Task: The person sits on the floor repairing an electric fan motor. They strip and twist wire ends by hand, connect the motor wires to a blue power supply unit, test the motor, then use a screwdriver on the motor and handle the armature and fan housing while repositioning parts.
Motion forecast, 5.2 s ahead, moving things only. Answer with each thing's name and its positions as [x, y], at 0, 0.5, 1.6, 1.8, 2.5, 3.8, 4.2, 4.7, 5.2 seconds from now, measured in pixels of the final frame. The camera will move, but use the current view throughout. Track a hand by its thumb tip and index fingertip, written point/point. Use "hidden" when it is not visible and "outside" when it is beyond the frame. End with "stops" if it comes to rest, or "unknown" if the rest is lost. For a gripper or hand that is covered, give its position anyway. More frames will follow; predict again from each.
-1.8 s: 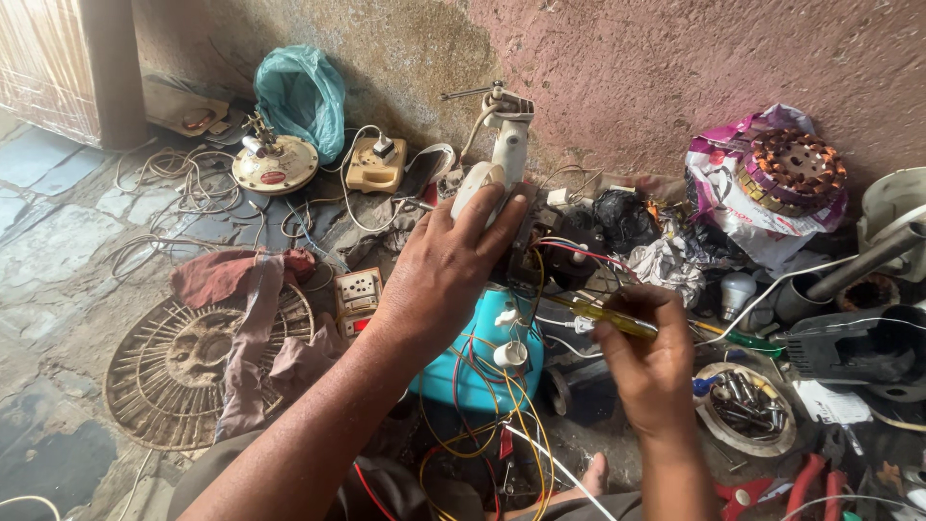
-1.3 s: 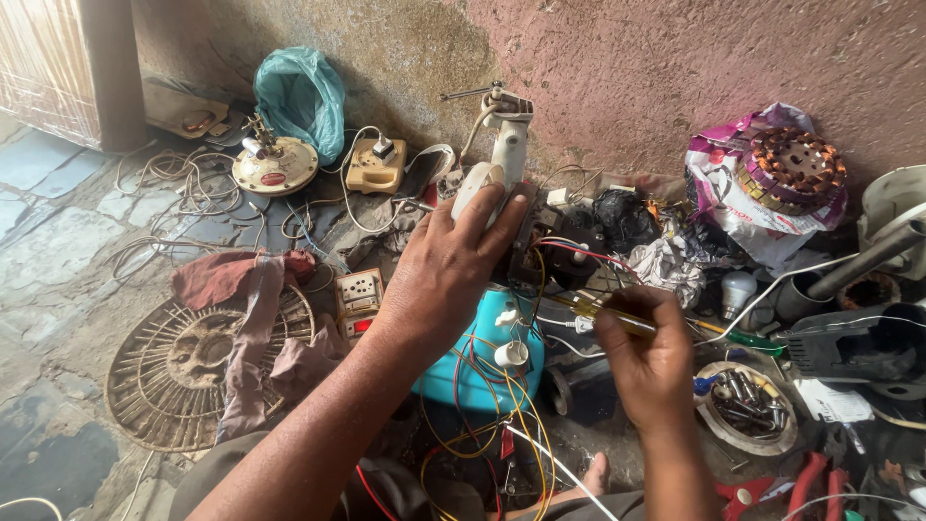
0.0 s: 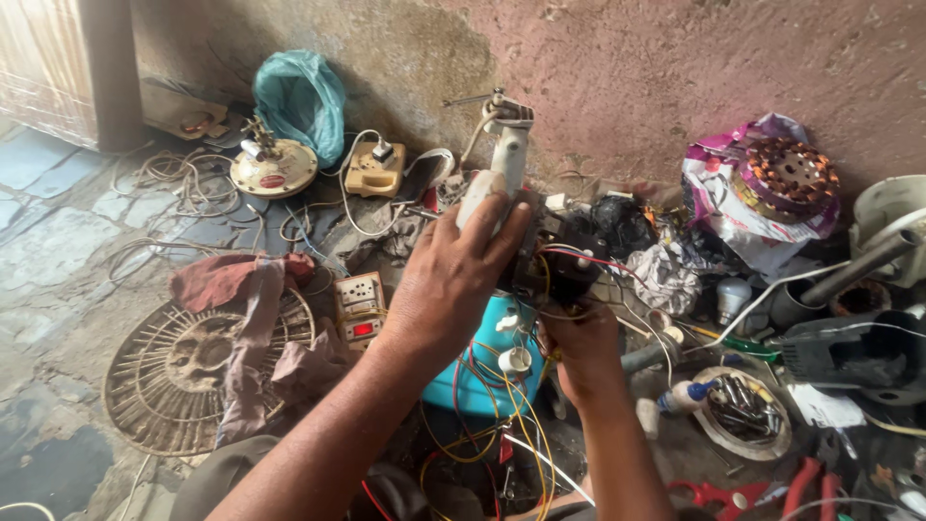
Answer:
yellow tester screwdriver: [547, 347] [533, 353] [532, 352] [543, 340] [551, 330] [554, 332] [554, 333] [556, 365] hidden
left hand: [485, 271]/[525, 198] [490, 268]/[526, 197] [489, 269]/[528, 199] [485, 272]/[527, 202] [483, 271]/[525, 203] [487, 273]/[526, 203] [487, 273]/[526, 203] [483, 273]/[524, 204] [485, 273]/[500, 162]
right hand: [540, 304]/[544, 303] [530, 305]/[537, 303] [525, 312]/[538, 302] [521, 311]/[535, 309] [522, 314]/[531, 305] [525, 317]/[533, 303] [524, 310]/[529, 300] [605, 315]/[599, 323] [600, 349]/[617, 358]

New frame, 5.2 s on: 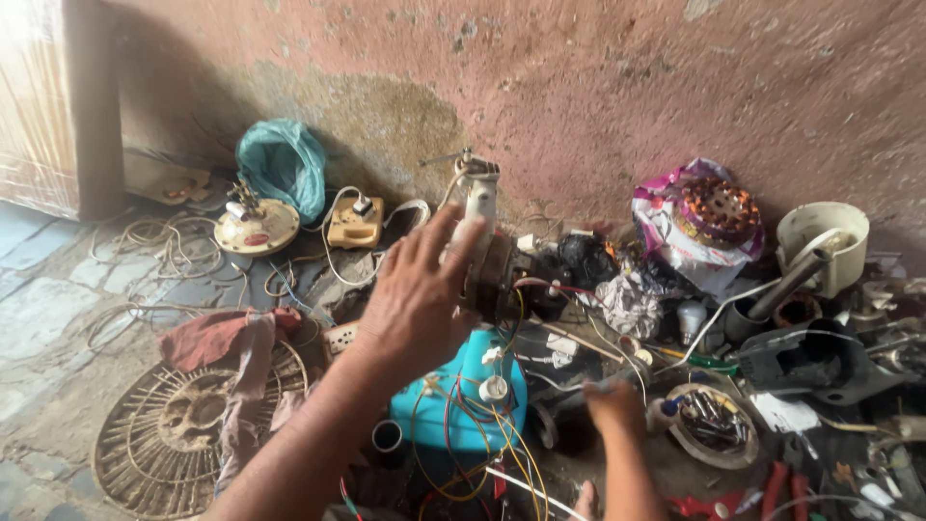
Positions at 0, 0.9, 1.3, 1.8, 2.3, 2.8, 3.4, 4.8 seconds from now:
motor stator with copper windings and wires: [503, 281] [562, 286] [639, 334] [589, 383] [587, 361] [580, 352] [537, 399] [421, 373]
left hand: [466, 313]/[473, 216] [459, 334]/[452, 248] [466, 327]/[453, 226] [435, 419]/[411, 370] [482, 384]/[480, 368] [474, 400]/[475, 372] [468, 445]/[472, 416] [443, 368]/[396, 364]
right hand: [578, 379]/[596, 387] [565, 331]/[589, 276] [631, 366]/[656, 321] [578, 386]/[596, 371] [560, 384]/[595, 348] [559, 368]/[581, 347] [522, 379]/[529, 381] [481, 401]/[484, 430]

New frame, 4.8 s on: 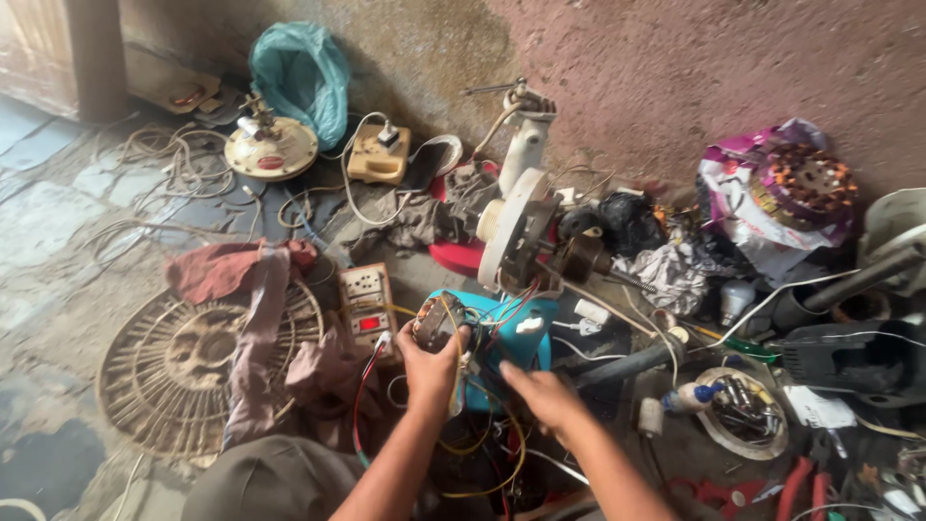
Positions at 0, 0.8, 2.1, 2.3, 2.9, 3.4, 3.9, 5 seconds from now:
motor rotor with steel shaft: [580, 258] [580, 258] [623, 272] [725, 316] [510, 444] [471, 453] [468, 451] [326, 496]
round white bowl of metal parts: [741, 412] [741, 412] [741, 412] [741, 412] [741, 412] [731, 414] [793, 438] outside
left hand: [465, 321]/[415, 311] [443, 312]/[398, 295] [517, 293]/[537, 181] [513, 284]/[525, 172] [514, 456]/[513, 419] [487, 474]/[476, 429] [485, 473]/[476, 427] [373, 492]/[354, 458]
right hand: [501, 359]/[499, 386] [524, 419]/[533, 398] [606, 295]/[603, 266] [721, 339]/[708, 295] [585, 504]/[614, 446] [772, 432]/[771, 427] [835, 474]/[837, 461] outside

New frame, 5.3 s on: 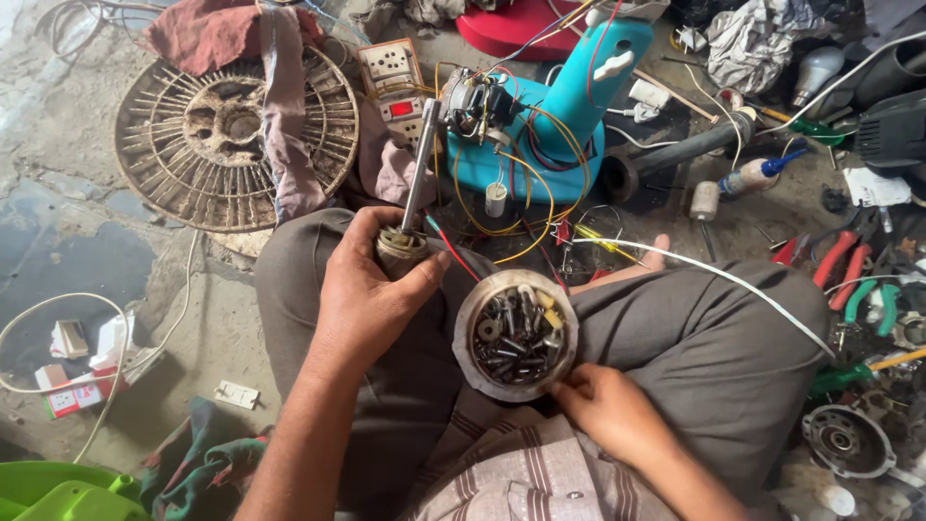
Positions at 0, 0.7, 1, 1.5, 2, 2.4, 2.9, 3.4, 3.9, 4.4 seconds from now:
motor rotor with steel shaft: [401, 250] [416, 256] [477, 300] [478, 284] [508, 264] [496, 242] [459, 202] [460, 200] [462, 205] [232, 208]
round white bowl of metal parts: [515, 334] [520, 336] [520, 336] [520, 336] [520, 336] [520, 336] [520, 336] [520, 336] [525, 338] [520, 300]
left hand: [443, 256]/[415, 230] [455, 270]/[430, 235] [490, 325]/[490, 268] [479, 319]/[490, 250] [508, 294]/[514, 191] [501, 268]/[500, 168] [475, 218]/[452, 137] [478, 218]/[456, 136] [478, 221]/[457, 140] [272, 199]/[178, 138]
right hand: [556, 384]/[566, 389] [553, 317]/[546, 314] [628, 280]/[617, 260] [635, 263]/[622, 240] [581, 271]/[572, 246] [563, 272]/[563, 226] [550, 275]/[548, 278] [522, 336]/[529, 317] [573, 317]/[574, 296] [557, 238]/[541, 241]

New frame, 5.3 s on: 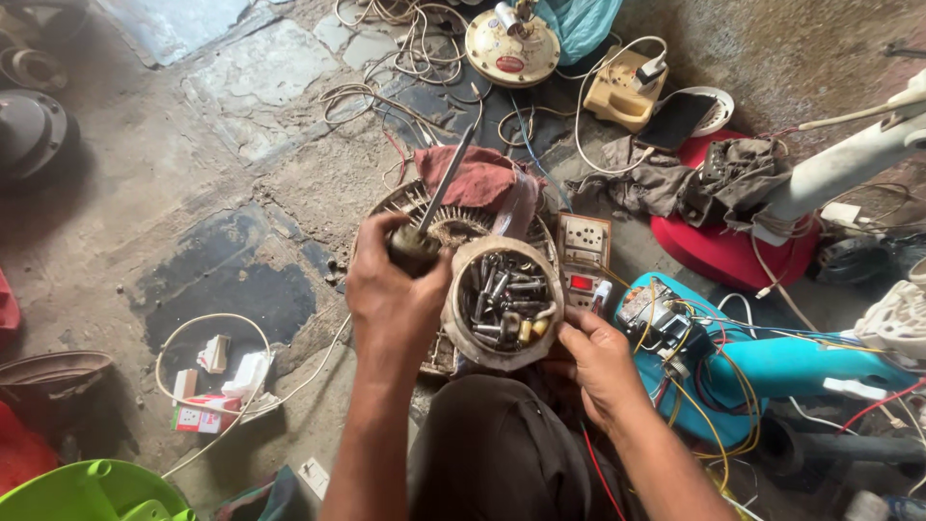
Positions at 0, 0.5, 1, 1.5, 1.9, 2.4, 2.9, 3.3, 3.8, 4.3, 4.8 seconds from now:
motor rotor with steel shaft: [412, 249] [449, 187] [419, 190] [422, 189] [422, 188] [425, 190] [491, 225] [494, 228] [489, 229] [454, 203] [460, 207]
left hand: [445, 254]/[402, 221] [473, 195]/[434, 155] [446, 199]/[410, 162] [448, 196]/[415, 159] [448, 195]/[415, 158] [456, 198]/[421, 162] [491, 242]/[491, 191] [502, 253]/[500, 197] [492, 251]/[500, 197] [468, 218]/[457, 164] [469, 219]/[460, 164]
right hand: [560, 326]/[547, 312] [580, 300]/[577, 281] [517, 273]/[532, 272] [516, 274]/[526, 274] [513, 271]/[519, 255] [530, 260]/[538, 255] [602, 259]/[592, 227] [653, 213]/[652, 196] [614, 220]/[613, 198] [533, 262]/[521, 246] [541, 276]/[540, 264]

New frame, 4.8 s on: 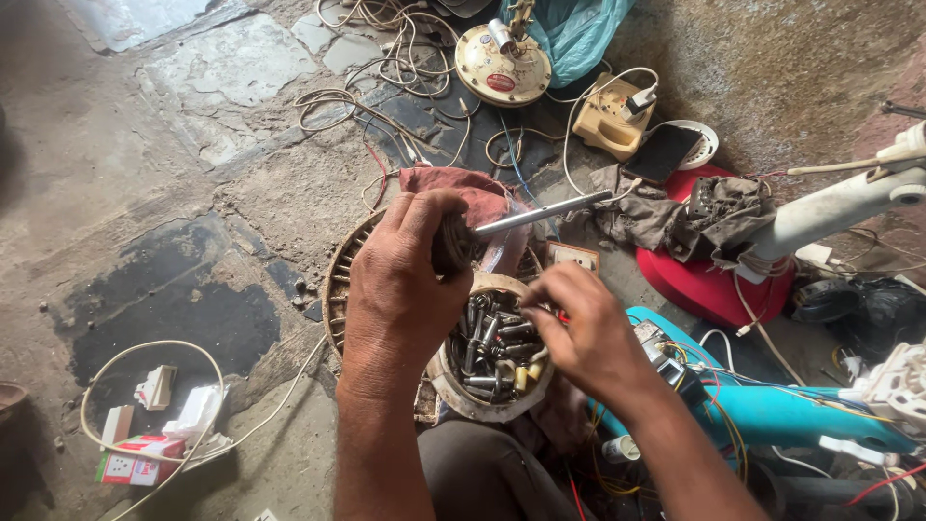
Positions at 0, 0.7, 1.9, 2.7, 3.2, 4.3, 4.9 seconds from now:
motor rotor with steel shaft: [453, 243] [460, 246] [590, 224] [646, 389] [689, 434] outside outside
left hand: [461, 256]/[456, 198] [462, 263]/[461, 201] [571, 258]/[544, 199] [379, 396]/[370, 383] [505, 456]/[511, 452] [590, 516]/[597, 483] outside
right hand: [532, 314]/[531, 303] [503, 315]/[501, 310] [615, 291]/[607, 261] [696, 405]/[637, 366] [749, 459]/[669, 427] outside outside

